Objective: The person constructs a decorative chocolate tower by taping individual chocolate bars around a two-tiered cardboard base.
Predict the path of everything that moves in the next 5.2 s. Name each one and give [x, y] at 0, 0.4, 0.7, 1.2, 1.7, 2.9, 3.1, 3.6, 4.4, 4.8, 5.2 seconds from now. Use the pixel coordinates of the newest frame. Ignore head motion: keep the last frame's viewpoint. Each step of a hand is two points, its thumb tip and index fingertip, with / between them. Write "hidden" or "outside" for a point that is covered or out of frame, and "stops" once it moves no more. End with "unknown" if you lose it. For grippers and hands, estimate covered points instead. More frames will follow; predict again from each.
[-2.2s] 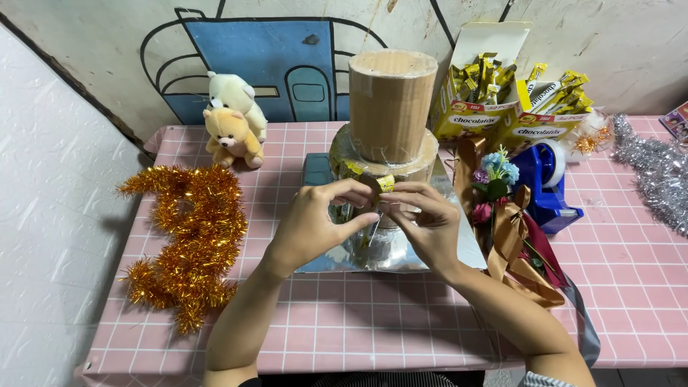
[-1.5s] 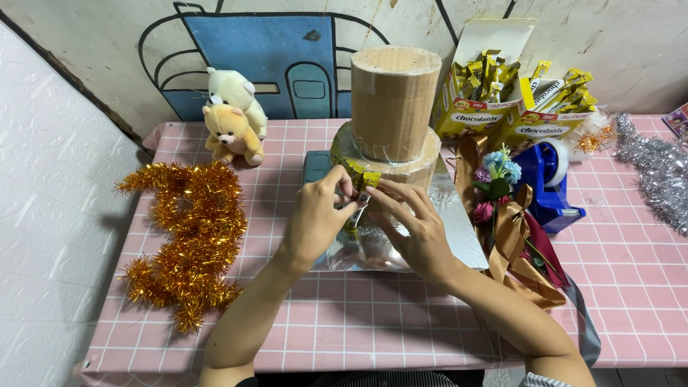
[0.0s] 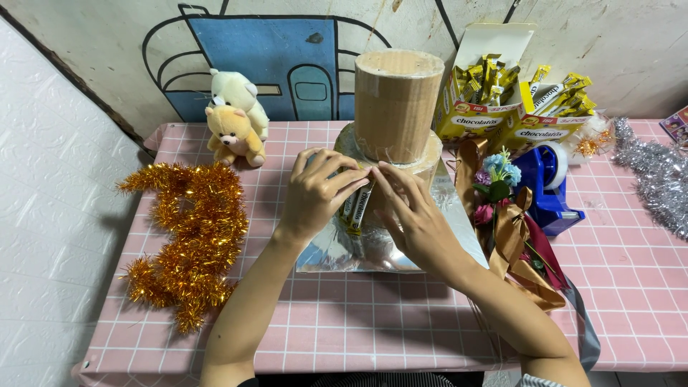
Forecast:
left hand: [364, 177]/[365, 177] [364, 180]/[362, 169] [364, 180]/[360, 171] [363, 181]/[360, 171] [362, 181]/[361, 171] [362, 184]/[359, 169] [361, 183]/[360, 168] [362, 182]/[351, 158] [360, 183]/[357, 169] [359, 181]/[359, 171] [343, 205]/[337, 191]
right hand: [380, 211]/[373, 174] [551, 177]/[550, 181] [560, 204]/[571, 213] [564, 210]/[578, 227] [562, 222]/[579, 235] [600, 162]/[606, 170] [512, 151]/[516, 155] [370, 168]/[372, 170] [369, 168]/[374, 173] [381, 199]/[376, 180] [526, 187]/[527, 166]

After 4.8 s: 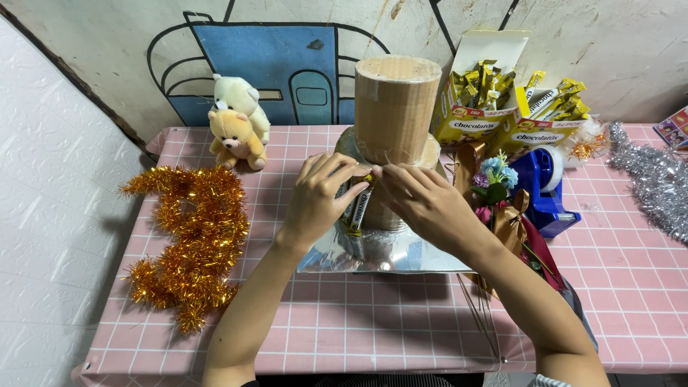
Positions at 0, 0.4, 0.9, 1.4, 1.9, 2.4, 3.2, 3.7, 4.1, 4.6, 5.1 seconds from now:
left hand: [365, 183]/[365, 174] [349, 207]/[343, 193] [327, 215]/[330, 214] [325, 215]/[328, 214] [325, 216]/[328, 217] [329, 220]/[332, 222] [373, 260]/[383, 237] [370, 245]/[371, 239] [356, 240]/[357, 238] [348, 243]/[347, 238] [351, 241]/[347, 237]
right hand: [387, 201]/[381, 182] [529, 189]/[529, 168] [569, 202]/[564, 202] [572, 215]/[575, 215] [566, 235]/[566, 237] [565, 228]/[575, 229] [380, 243]/[376, 248] [379, 243]/[376, 246] [372, 247]/[371, 243] [364, 249]/[364, 245] [368, 245]/[368, 242]

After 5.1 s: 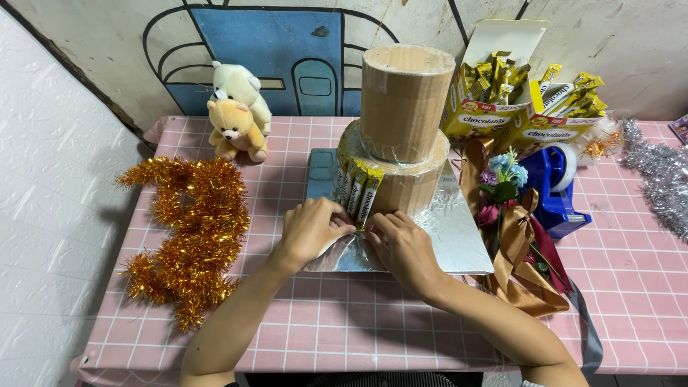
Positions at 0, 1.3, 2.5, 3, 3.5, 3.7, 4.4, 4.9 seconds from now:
yellow and white chocolate bar: hidden hidden hidden hidden hidden hidden [506, 127] [380, 215]
left hand: [351, 229]/[348, 225] [359, 257]/[354, 246] [364, 247]/[365, 257] [359, 242]/[359, 259] [359, 239]/[358, 254] [361, 239]/[360, 254] [388, 286]/[359, 258] [353, 236]/[349, 230]
right hand: [369, 233]/[369, 231] [400, 277]/[392, 245] [403, 248]/[404, 254] [406, 276]/[413, 248] [501, 112]/[503, 105] [480, 122]/[490, 96] [542, 121]/[563, 108] [393, 207]/[393, 187]

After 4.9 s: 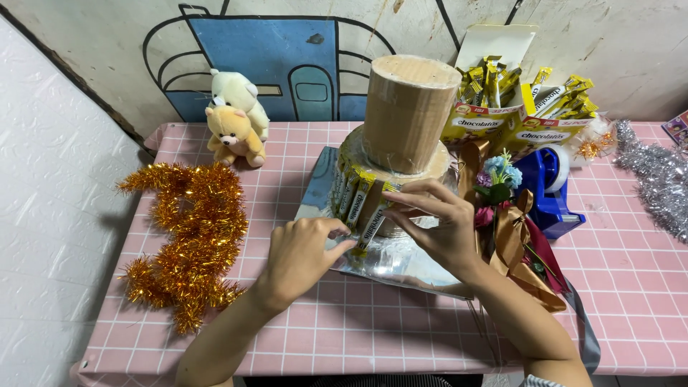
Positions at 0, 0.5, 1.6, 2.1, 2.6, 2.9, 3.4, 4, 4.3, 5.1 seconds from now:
yellow and white chocolate bar: [375, 220] [370, 218] [367, 214] [367, 213] [370, 208] [368, 208] stops
left hand: [349, 241]/[345, 236] [352, 246]/[345, 237] [344, 229]/[367, 190] [347, 216]/[383, 189] [352, 230]/[382, 181] [354, 231]/[377, 177] stops
right hand: [387, 213]/[387, 193] [390, 207]/[377, 202] [389, 204]/[379, 187] [391, 204]/[381, 182] [408, 223]/[391, 198] [555, 182]/[548, 161] [585, 194]/[562, 201] [563, 204]/[563, 202] [571, 210]/[571, 203] [568, 229]/[569, 229]

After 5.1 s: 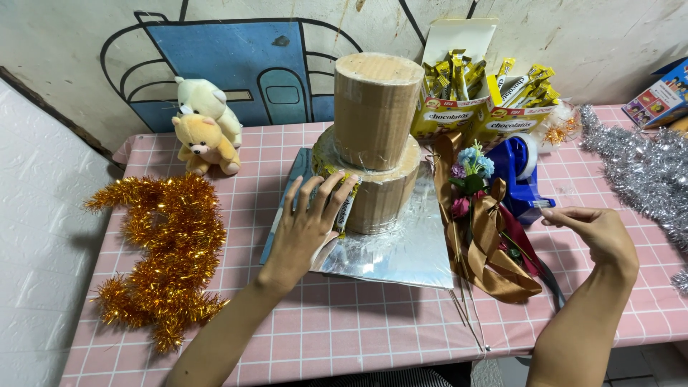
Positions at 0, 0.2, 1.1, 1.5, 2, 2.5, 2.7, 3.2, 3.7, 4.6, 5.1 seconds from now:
left hand: [336, 233]/[353, 179] [336, 233]/[353, 179] [337, 241]/[355, 179] [338, 227]/[357, 178] [319, 231]/[356, 182] [325, 240]/[358, 182] [332, 240]/[358, 182] [332, 234]/[357, 183] [330, 232]/[358, 182] [357, 258]/[359, 207] [360, 233]/[358, 182]
right hand: [545, 215]/[546, 215] [543, 223]/[543, 222] [538, 225]/[531, 224] [413, 242]/[408, 242] [345, 245]/[349, 246] [349, 241]/[347, 241] [347, 240]/[345, 241] [345, 242]/[347, 238] [352, 242]/[352, 243] [390, 280]/[391, 249] [444, 221]/[444, 201]

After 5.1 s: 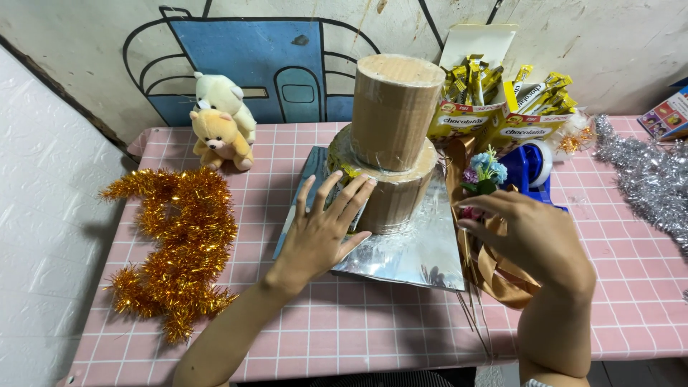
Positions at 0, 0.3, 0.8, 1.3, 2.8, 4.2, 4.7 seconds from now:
left hand: [372, 234]/[372, 183] [365, 234]/[371, 183] [362, 232]/[367, 181] [361, 233]/[365, 180] [358, 236]/[366, 185] [354, 242]/[365, 201] [356, 240]/[367, 198]
right hand: [458, 226]/[458, 206] [561, 189]/[532, 191] [561, 185]/[543, 193] [540, 200]/[544, 197] [520, 201]/[518, 190] [374, 174]/[377, 174] [371, 177]/[376, 174]

